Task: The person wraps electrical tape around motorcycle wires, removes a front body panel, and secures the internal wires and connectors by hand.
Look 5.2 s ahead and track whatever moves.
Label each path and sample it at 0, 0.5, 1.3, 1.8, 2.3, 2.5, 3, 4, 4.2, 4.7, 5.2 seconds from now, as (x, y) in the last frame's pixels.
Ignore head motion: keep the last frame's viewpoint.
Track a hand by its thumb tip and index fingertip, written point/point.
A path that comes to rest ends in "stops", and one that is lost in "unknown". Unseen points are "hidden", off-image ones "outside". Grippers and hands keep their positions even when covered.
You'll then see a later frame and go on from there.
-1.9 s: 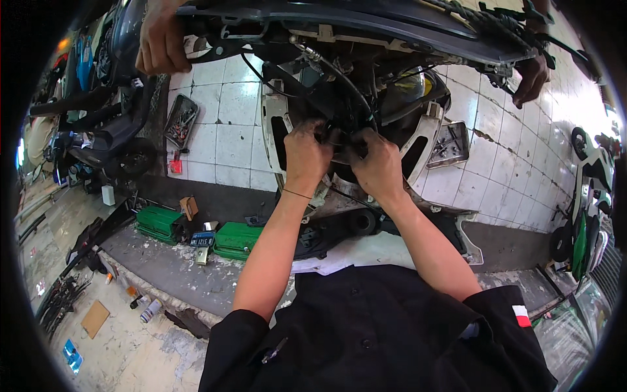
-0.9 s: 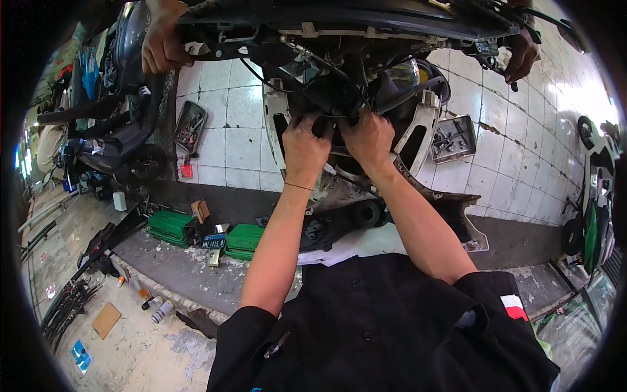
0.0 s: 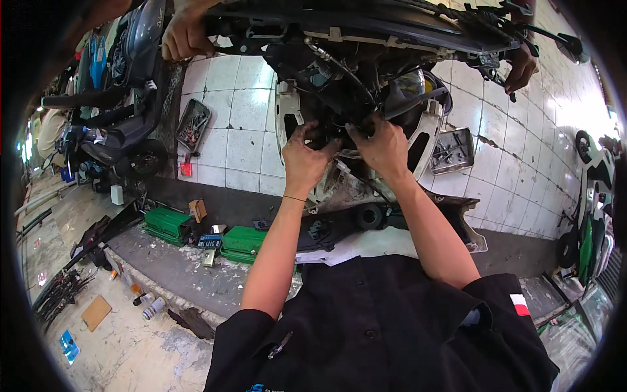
left hand: (335, 138)/(315, 121) (331, 134)/(322, 125) (329, 137)/(324, 128) (333, 132)/(333, 130) (335, 132)/(328, 128) (333, 133)/(324, 121) (326, 125)/(322, 123) (331, 127)/(331, 123) (325, 128)/(324, 122) (330, 120)/(334, 122) (334, 121)/(332, 126)
right hand: (353, 125)/(368, 123) (343, 138)/(348, 131) (346, 127)/(351, 125) (347, 131)/(354, 128) (344, 127)/(346, 127) (339, 121)/(340, 119) (376, 153)/(372, 140) (545, 351)/(531, 298) outside/(522, 367) (486, 350)/(493, 329) (374, 220)/(376, 206)

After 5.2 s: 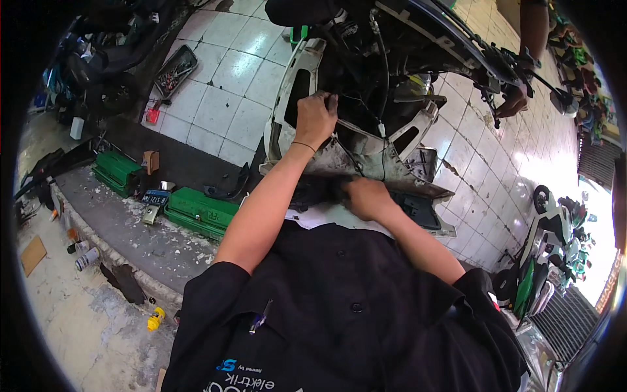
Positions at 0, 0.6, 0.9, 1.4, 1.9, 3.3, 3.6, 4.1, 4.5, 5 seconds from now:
black electrical tape roll: (343, 189) (368, 141) (361, 117) (360, 120) (356, 119) (339, 113) (342, 106) hidden hidden hidden
left hand: (334, 94)/(329, 99) (334, 99)/(334, 95) (341, 109)/(345, 103) (341, 112)/(339, 107) (335, 109)/(333, 110) (328, 100)/(331, 104) (330, 105)/(329, 104) (329, 114)/(326, 117) (340, 107)/(336, 110) (320, 111)/(317, 117)
right hand: (344, 198)/(347, 186) (375, 161)/(369, 142) (362, 134)/(366, 118) (353, 126)/(362, 118) (353, 114)/(353, 106) (337, 105)/(336, 101) (338, 100)/(341, 95) (300, 110)/(304, 104) (317, 105)/(315, 106) (318, 107)/(323, 85)

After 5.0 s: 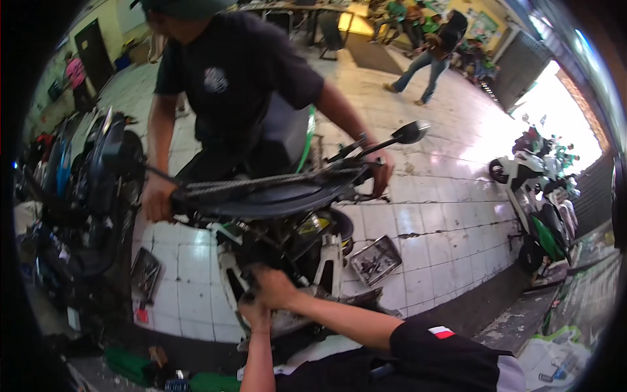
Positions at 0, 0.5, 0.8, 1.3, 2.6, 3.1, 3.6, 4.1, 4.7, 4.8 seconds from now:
thin black motorcycle wire bundle: hidden (263, 280) (266, 277) hidden (266, 275) hidden hidden hidden (270, 275) (275, 273)
left hand: (261, 284)/(262, 288) (257, 278)/(254, 275) (263, 279)/(261, 276) (272, 274)/(264, 277) (265, 274)/(258, 275) (276, 272)/(265, 272) (274, 268)/(272, 271) (272, 268)/(270, 271) (265, 275)/(263, 275) (268, 275)/(265, 275)
right hand: (256, 284)/(250, 265) (279, 290)/(277, 276) (279, 288)/(276, 273) (252, 275)/(249, 268) (278, 279)/(277, 271) (259, 279)/(256, 267) (263, 266)/(259, 256) (263, 263)/(261, 255) (290, 286)/(289, 271) (288, 285)/(288, 271)

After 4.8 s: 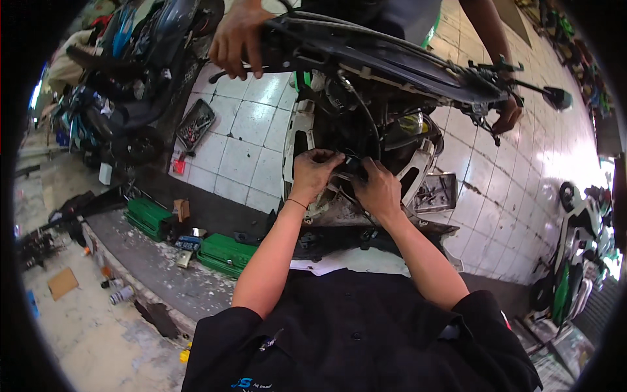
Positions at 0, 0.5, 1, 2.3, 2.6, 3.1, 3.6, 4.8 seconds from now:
black electrical tape roll: (360, 171) hidden hidden (356, 159) (371, 152) (351, 152) hidden (354, 166)
right hand: (357, 175)/(364, 160) (330, 151)/(324, 140) (336, 151)/(333, 141) (356, 158)/(361, 151) (363, 145)/(366, 143) (351, 146)/(350, 139) (340, 147)/(347, 137) (357, 169)/(363, 156)

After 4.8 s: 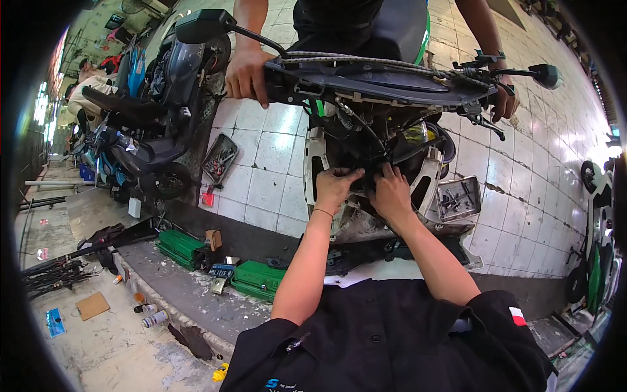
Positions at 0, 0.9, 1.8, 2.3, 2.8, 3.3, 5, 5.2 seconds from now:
black electrical tape roll: (371, 182) (361, 177) (371, 175) (372, 181) (368, 182) (368, 167) (379, 178) (375, 177)
right hand: (374, 185)/(378, 173) (355, 173)/(360, 162) (365, 173)/(375, 161) (369, 179)/(378, 172) (373, 180)/(380, 179) (360, 163)/(365, 156) (367, 174)/(380, 172) (365, 176)/(379, 180)

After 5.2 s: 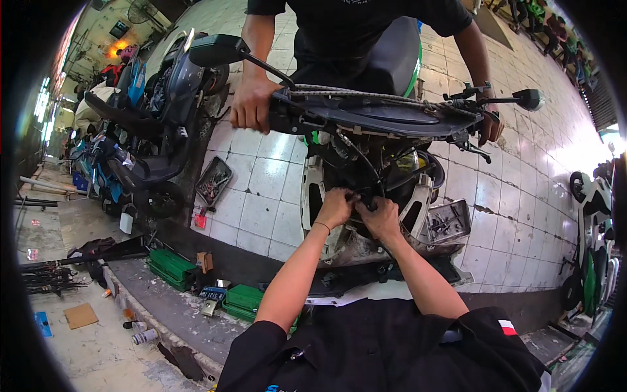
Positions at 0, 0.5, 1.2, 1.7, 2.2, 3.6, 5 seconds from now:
black electrical tape roll: (370, 204) (364, 203) (367, 212) (390, 236) (397, 236) stops
thin black motorcycle wire bundle: (355, 197) (353, 193) (364, 185) (350, 188) (342, 190) (358, 186) (348, 196)
left hand: (358, 193)/(352, 192) (355, 195)/(352, 191) (363, 193)/(359, 194) (352, 192)/(347, 193) (345, 186)/(341, 185) (356, 192)/(351, 189) (335, 211)/(332, 209)
right hand: (360, 203)/(374, 207) (360, 201)/(364, 196) (358, 213)/(359, 210) (377, 232)/(379, 230) (386, 234)/(387, 232) (394, 232)/(391, 222) (390, 234)/(394, 228)

